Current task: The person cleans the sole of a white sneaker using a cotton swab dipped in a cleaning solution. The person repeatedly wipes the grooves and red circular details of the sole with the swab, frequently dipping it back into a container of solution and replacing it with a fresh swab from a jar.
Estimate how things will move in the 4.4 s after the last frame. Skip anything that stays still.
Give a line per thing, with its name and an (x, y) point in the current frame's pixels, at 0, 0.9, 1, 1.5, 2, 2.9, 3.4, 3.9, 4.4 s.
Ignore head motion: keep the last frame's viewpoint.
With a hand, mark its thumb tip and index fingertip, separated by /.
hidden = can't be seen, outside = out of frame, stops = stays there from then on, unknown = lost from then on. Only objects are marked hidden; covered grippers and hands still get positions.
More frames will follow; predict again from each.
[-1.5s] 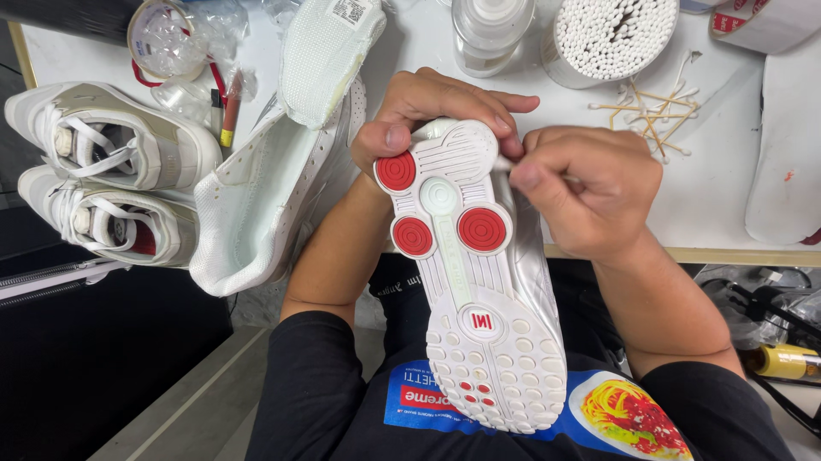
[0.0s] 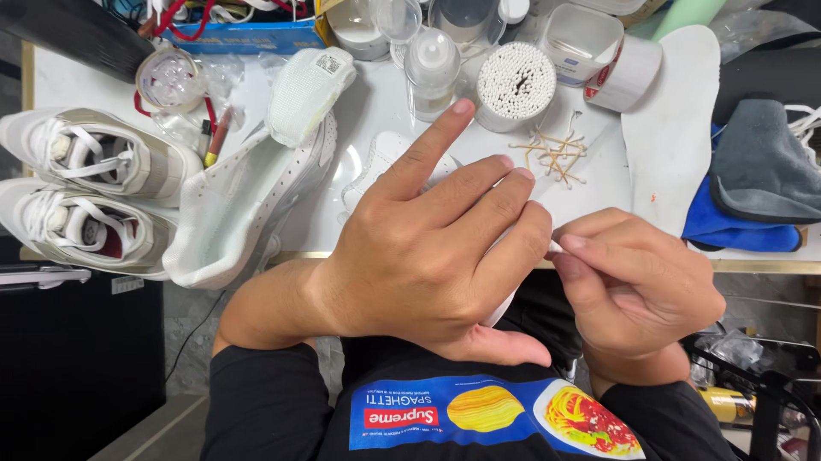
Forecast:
white and gray sneaker with red sole circles: (495, 307) (476, 243) (466, 226) (358, 163) (356, 178) (397, 265) (399, 268) (430, 270) (439, 274)
cotton swab with wooden stick: (557, 247) (511, 217) (499, 217) (470, 119) (403, 192) (406, 223) (413, 205) (473, 218) (505, 227)
left hand: (561, 358)/(521, 205) (537, 316)/(497, 163) (517, 313)/(485, 147) (362, 228)/(342, 60) (379, 246)/(354, 87) (401, 289)/(408, 161) (428, 269)/(430, 153) (484, 246)/(459, 147) (505, 243)/(442, 190)
right hand: (561, 238)/(576, 235) (519, 219)/(528, 210) (510, 214)/(519, 209) (492, 122)/(486, 138) (408, 192)/(413, 184) (417, 229)/(415, 221) (421, 212)/(423, 206) (479, 208)/(492, 212) (499, 200)/(510, 209)

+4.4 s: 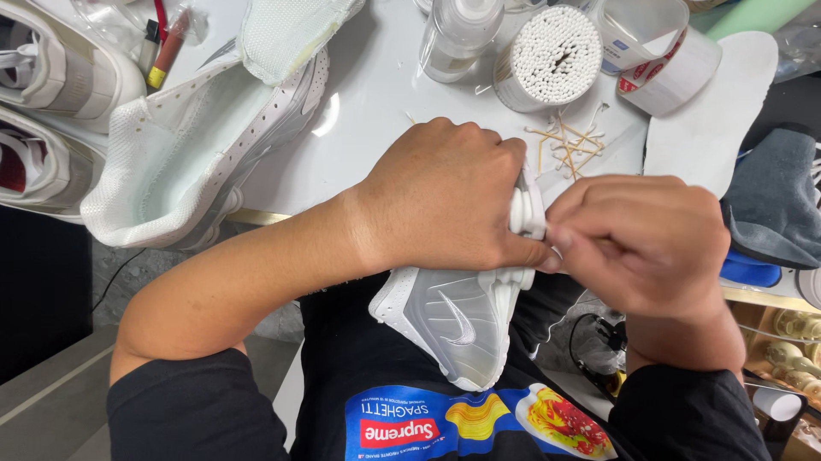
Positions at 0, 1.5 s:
cotton swab with wooden stick: (553, 247) (527, 215)

